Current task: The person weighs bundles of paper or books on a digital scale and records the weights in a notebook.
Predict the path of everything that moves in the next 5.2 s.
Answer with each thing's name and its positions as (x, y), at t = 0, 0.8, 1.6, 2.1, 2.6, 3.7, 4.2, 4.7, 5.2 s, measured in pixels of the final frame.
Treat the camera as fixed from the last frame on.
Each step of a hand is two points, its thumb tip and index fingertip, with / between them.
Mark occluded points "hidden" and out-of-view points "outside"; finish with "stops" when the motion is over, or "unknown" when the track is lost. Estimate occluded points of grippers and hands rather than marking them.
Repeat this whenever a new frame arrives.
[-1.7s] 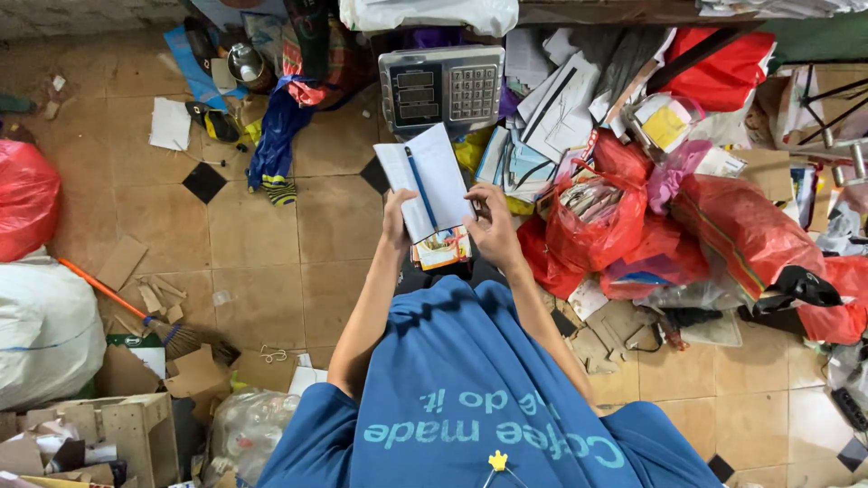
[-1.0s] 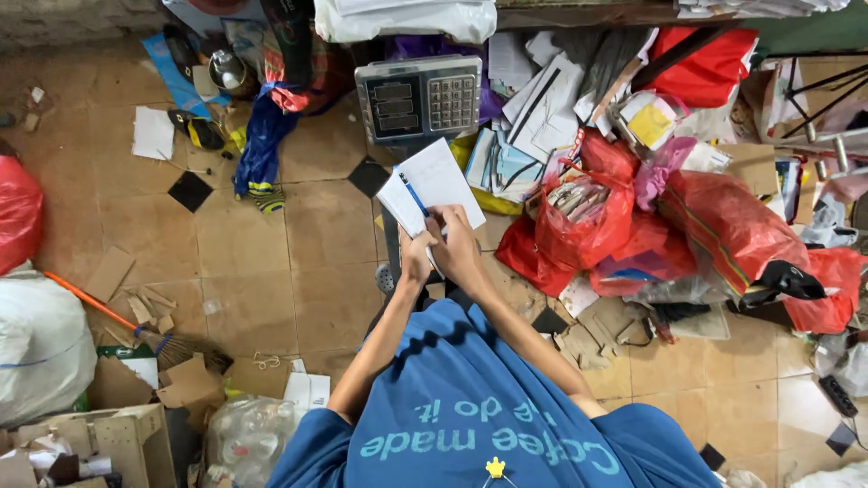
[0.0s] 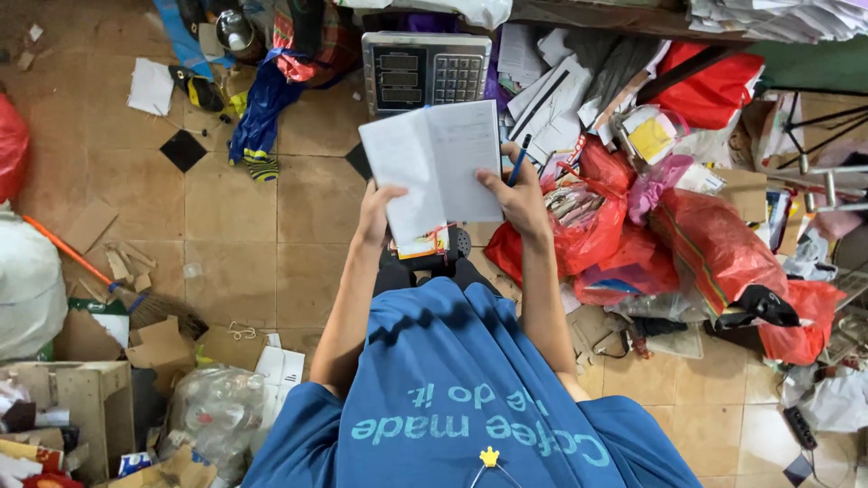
black-covered lined notebook: (434, 168) (432, 167) (487, 195) (499, 200) (497, 204) (488, 204) stops
blue pencil: (518, 163) (485, 169) (564, 207) (568, 219) (568, 223) (560, 215) (557, 218) (566, 222) (576, 232)
left hand: (397, 192)/(408, 169) (431, 179)/(418, 160) (485, 202)/(436, 145) (481, 199)/(449, 148) (482, 207)/(479, 183) (475, 205)/(473, 182) (474, 206)/(471, 178) (479, 207)/(476, 181) (478, 205)/(470, 176)
right hand: (479, 171)/(486, 158) (446, 182)/(457, 159) (486, 189)/(508, 188) (486, 193)/(508, 197) (484, 197)/(508, 201) (479, 190)/(505, 198) (478, 188)/(503, 199) (487, 186)/(510, 199) (494, 194)/(522, 204)

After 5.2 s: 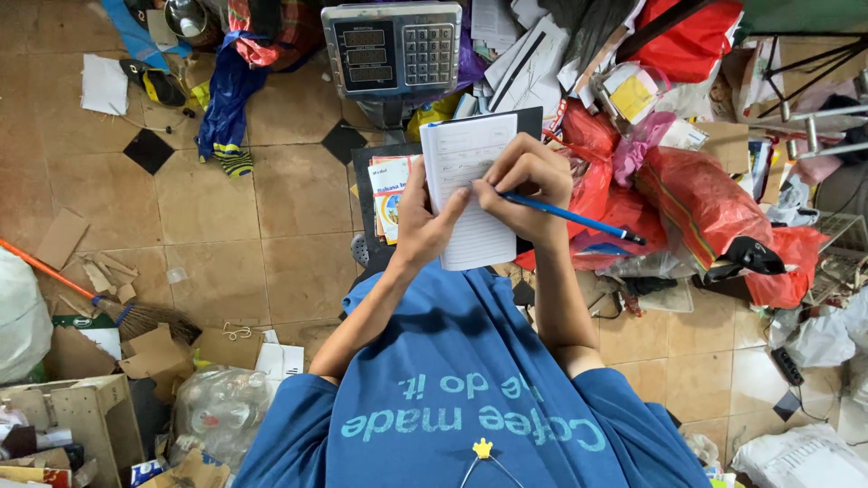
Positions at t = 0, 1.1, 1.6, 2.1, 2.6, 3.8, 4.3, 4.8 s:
black-covered lined notebook: (472, 188) (475, 195) (474, 196) (474, 195) (472, 194) (389, 192) (367, 200) (381, 200)
blue pencil: (564, 214) (559, 203) (563, 204) (563, 204) (573, 206) (470, 231) (447, 242) (462, 241)
left hand: (461, 189)/(451, 158) (472, 195)/(462, 166) (475, 197)/(463, 171) (475, 195)/(463, 169) (471, 193)/(457, 167) (396, 195)/(377, 165) (376, 202)/(353, 172) (387, 203)/(363, 171)
right hand: (477, 179)/(506, 188) (475, 176)/(503, 185) (479, 177)/(507, 186) (481, 174)/(508, 184) (492, 172)/(519, 190) (404, 183)/(426, 192) (385, 189)/(406, 205) (397, 186)/(421, 203)

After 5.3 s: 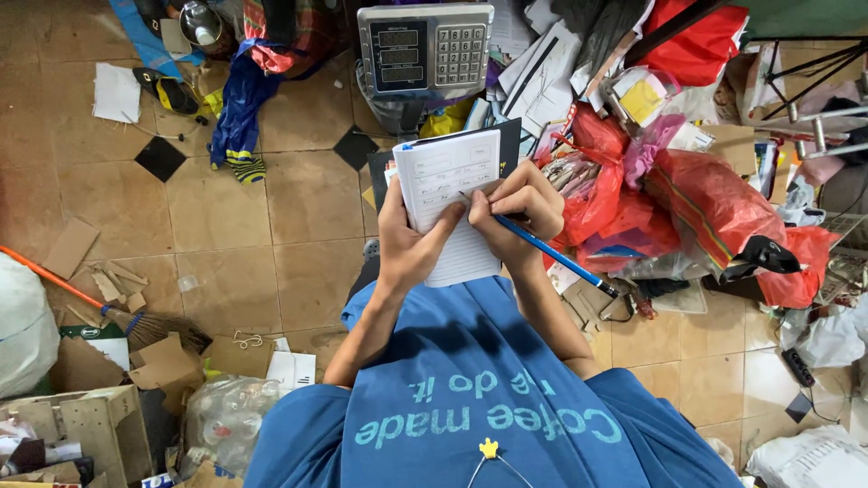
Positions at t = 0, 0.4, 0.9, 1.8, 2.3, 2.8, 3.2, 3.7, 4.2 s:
black-covered lined notebook: (450, 205) (457, 205) (457, 206) (455, 206) (457, 209) (464, 206) (456, 190) (452, 196) (429, 212)
blue pencil: (541, 247) (549, 245) (551, 246) (549, 243) (561, 244) (576, 235) (565, 225) (561, 224) (530, 232)
left hand: (460, 207)/(437, 174) (467, 206)/(444, 173) (465, 209)/(441, 177) (464, 209)/(439, 179) (467, 211)/(444, 176) (473, 205)/(449, 174) (477, 195)/(441, 152) (472, 198)/(437, 155) (447, 214)/(413, 175)
right hand: (475, 190)/(501, 207) (482, 190)/(508, 208) (489, 189)/(512, 209) (492, 188)/(513, 210) (500, 189)/(522, 211) (515, 186)/(535, 209) (511, 174)/(531, 195) (486, 182)/(512, 193) (458, 197)/(482, 205)

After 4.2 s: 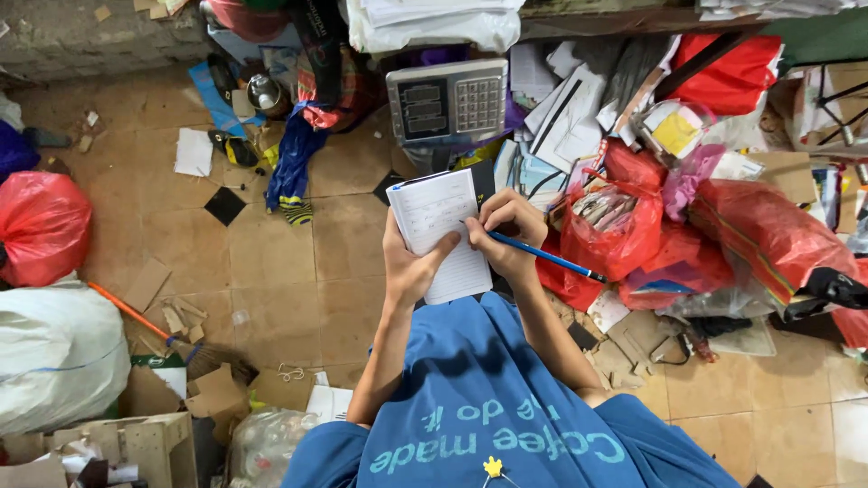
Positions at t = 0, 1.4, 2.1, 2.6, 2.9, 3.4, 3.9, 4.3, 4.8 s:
black-covered lined notebook: (442, 235) (415, 256) (405, 257) (409, 258) (414, 259) (416, 253) (418, 248) stops
blue pencil: (534, 251) (509, 276) (502, 283) (501, 289) (506, 289) (511, 286) (513, 277) (519, 266) (526, 255)
left hand: (458, 236)/(427, 201) (431, 257)/(399, 229) (422, 256)/(386, 228) (426, 258)/(390, 230) (432, 259)/(398, 229) (436, 256)/(400, 221) (436, 249)/(401, 217) stops
right hand: (467, 220)/(489, 227) (444, 237)/(465, 250) (435, 239)/(459, 253) (436, 244)/(458, 256) (442, 243)/(464, 257) (446, 240)/(468, 254) (449, 233)/(472, 246) (452, 224)/(476, 237) (455, 218)/(481, 232)

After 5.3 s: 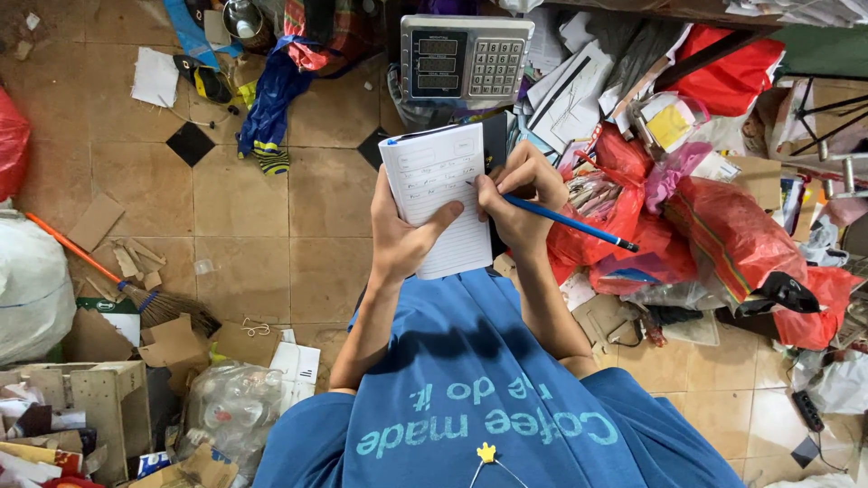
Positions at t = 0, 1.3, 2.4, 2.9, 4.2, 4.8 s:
black-covered lined notebook: (438, 199) (447, 201) (447, 200) (436, 198) (448, 196) (425, 168)
blue pencil: (556, 217) (568, 220) (569, 219) (562, 209) (583, 192) (500, 217)
left hand: (463, 204)/(429, 166) (469, 206)/(434, 163) (469, 207)/(435, 166) (462, 206)/(425, 162) (468, 200)/(433, 156) (421, 164)/(400, 143)
right hand: (479, 174)/(505, 190) (485, 183)/(517, 195) (491, 179)/(521, 193) (483, 169)/(515, 188) (509, 163)/(534, 178) (464, 163)/(497, 173)

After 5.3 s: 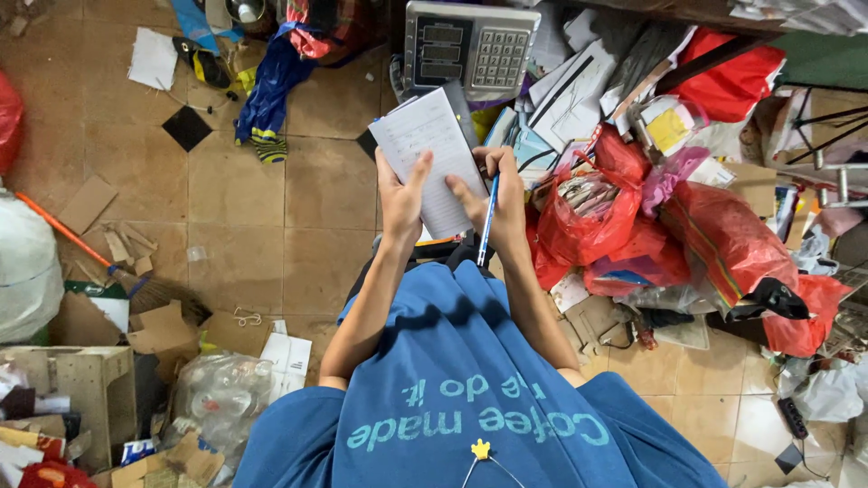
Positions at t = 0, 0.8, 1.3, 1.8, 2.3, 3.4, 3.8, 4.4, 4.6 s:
black-covered lined notebook: (431, 164) (491, 156) (468, 170) (455, 193) (459, 188) (581, 139) (676, 35) (651, 3) (656, 13)
blue pencil: (488, 220) (569, 222) (544, 214) (455, 202) (449, 189) hidden hidden hidden hidden
left hand: (427, 154)/(405, 137) (398, 157)/(455, 156) (444, 175)/(462, 157) (425, 175)/(444, 162) (425, 185)/(442, 176) (521, 174)/(504, 150) (582, 181)/(579, 168) (605, 167)/(603, 139) (579, 175)/(576, 144)
right hand: (448, 178)/(482, 170) (527, 175)/(573, 178) (539, 170)/(562, 164) (484, 187)/(456, 164) (459, 218)/(461, 196) (569, 186)/(573, 172) (654, 64)/(656, 59) (629, 42)/(633, 46) (599, 94)/(625, 80)

